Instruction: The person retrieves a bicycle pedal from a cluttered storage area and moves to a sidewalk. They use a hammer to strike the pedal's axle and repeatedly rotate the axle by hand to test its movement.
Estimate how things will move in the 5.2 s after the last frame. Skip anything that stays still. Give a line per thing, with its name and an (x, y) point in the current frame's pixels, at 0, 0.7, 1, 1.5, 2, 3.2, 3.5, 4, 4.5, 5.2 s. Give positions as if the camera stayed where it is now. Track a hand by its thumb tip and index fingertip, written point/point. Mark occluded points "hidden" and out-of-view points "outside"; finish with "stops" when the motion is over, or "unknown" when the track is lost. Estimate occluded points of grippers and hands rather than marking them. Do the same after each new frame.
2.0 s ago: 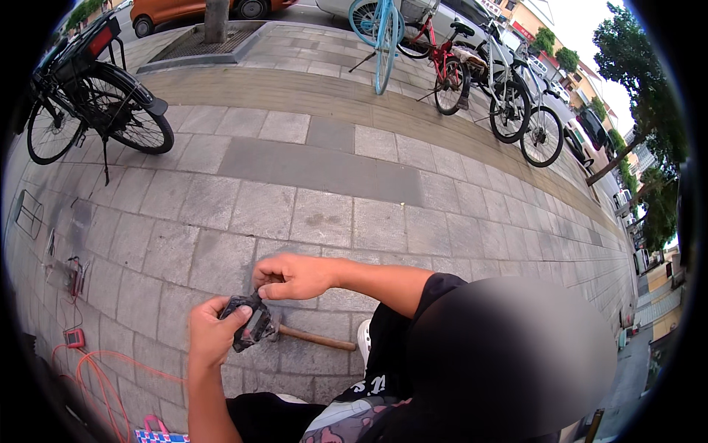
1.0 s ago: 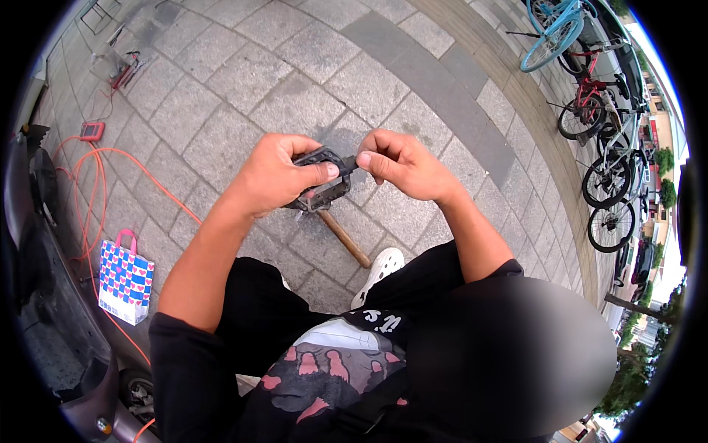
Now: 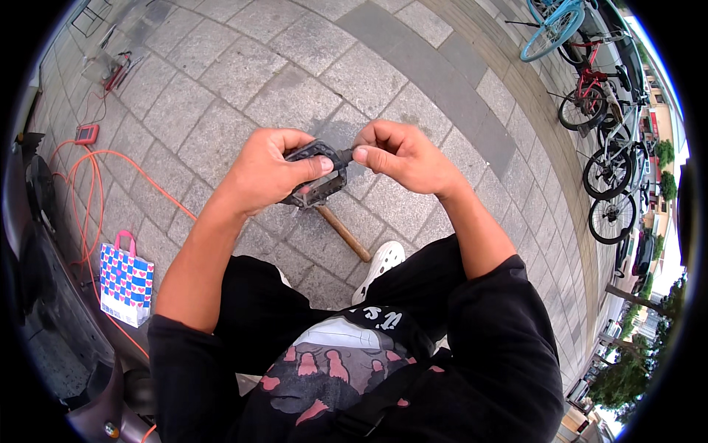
pair of black bicycle pedals tied together: (316, 174) (314, 176) (317, 173) (319, 172) (319, 171) (311, 175) (302, 182) (326, 188) (316, 187) (318, 177)
left hand: (330, 167)/(325, 160) (327, 164)/(325, 158) (327, 156)/(326, 154) (325, 149)/(324, 150) (326, 148)/(322, 150) (319, 157)/(321, 155) (314, 164)/(314, 160) (342, 175)/(339, 168) (332, 172)/(333, 165) (331, 161)/(330, 159)
right hand: (357, 155)/(361, 160) (365, 160)/(363, 153) (365, 156)/(362, 146) (365, 158)/(360, 141) (364, 153)/(355, 135) (354, 151)/(360, 150) (340, 144)/(358, 164) (377, 169)/(376, 162) (367, 158)/(371, 162) (364, 159)/(362, 150)

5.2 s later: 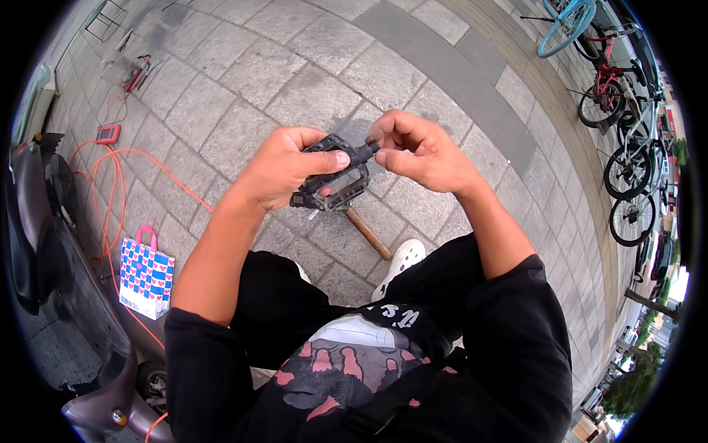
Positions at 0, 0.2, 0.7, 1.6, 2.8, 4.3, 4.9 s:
pair of black bicycle pedals tied together: (334, 174) (335, 172) (335, 171) (339, 166) (347, 166) (342, 169) (298, 164)
left hand: (346, 158)/(346, 156) (345, 156)/(345, 156) (348, 158)/(347, 156) (346, 155)/(345, 149) (348, 151)/(345, 148) (334, 137)/(345, 156) (293, 151)/(296, 133)
right hand: (379, 156)/(377, 147) (382, 154)/(373, 141) (376, 151)/(385, 155) (380, 149)/(393, 148) (384, 150)/(384, 142) (371, 126)/(375, 144) (340, 124)/(354, 141)

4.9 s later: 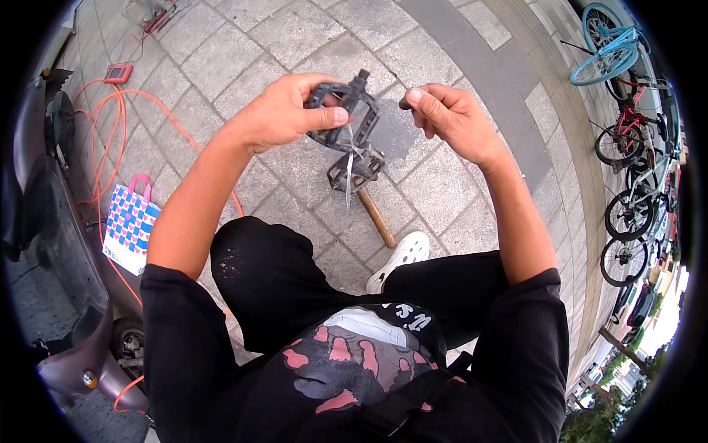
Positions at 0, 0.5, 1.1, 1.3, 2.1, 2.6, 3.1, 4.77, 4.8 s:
pair of black bicycle pedals tied together: (346, 127) (301, 111) (306, 127) (302, 126) (300, 128) (301, 128) (303, 131) (383, 158) (385, 161)
hammer with wooden handle: (371, 208) (360, 191) (332, 165) (317, 162) (307, 163) (295, 144) (289, 140) (374, 210) (374, 210)
left hand: (347, 111)/(349, 92) (299, 132)/(289, 121) (299, 150)/(293, 139) (297, 151)/(293, 139) (297, 154)/(291, 143) (296, 151)/(293, 141) (299, 150)/(295, 139) (377, 181)/(372, 169) (380, 182)/(375, 171)
right hand: (407, 97)/(411, 119) (358, 205)/(378, 193) (331, 172)/(342, 182) (317, 172)/(327, 174) (307, 173)/(321, 179) (292, 169)/(303, 168) (293, 160)/(305, 165) (414, 151)/(420, 153) (417, 155)/(422, 155)

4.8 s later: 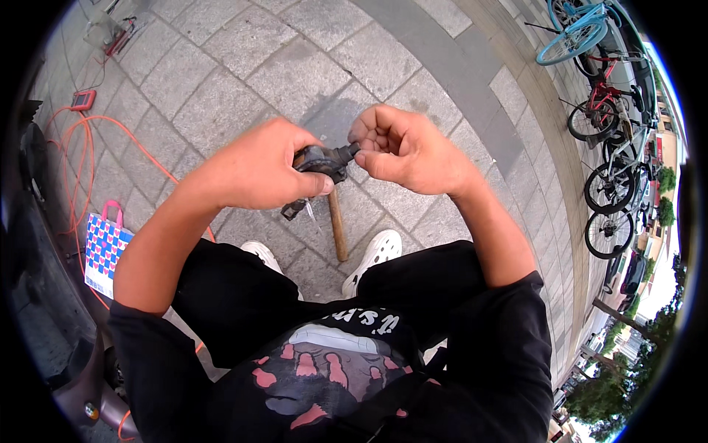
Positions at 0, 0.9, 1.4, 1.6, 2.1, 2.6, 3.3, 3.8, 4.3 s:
pair of black bicycle pedals tied together: (322, 166) (334, 174) (328, 172) (336, 168) (319, 163) (323, 162) (323, 161) (322, 159) (288, 150)
left hand: (321, 189)/(316, 178) (336, 195)/(324, 190) (334, 192)/(319, 189) (340, 190)/(327, 187) (322, 187)/(315, 180) (321, 185)/(314, 180) (323, 184)/(315, 176) (323, 181)/(315, 174) (298, 154)/(293, 150)
right hand: (354, 155)/(362, 153) (356, 164)/(372, 169) (363, 174)/(365, 163) (367, 164)/(379, 168) (351, 153)/(363, 161) (355, 165)/(358, 155) (352, 136)/(368, 156) (342, 132)/(367, 161) (387, 197)/(401, 199)

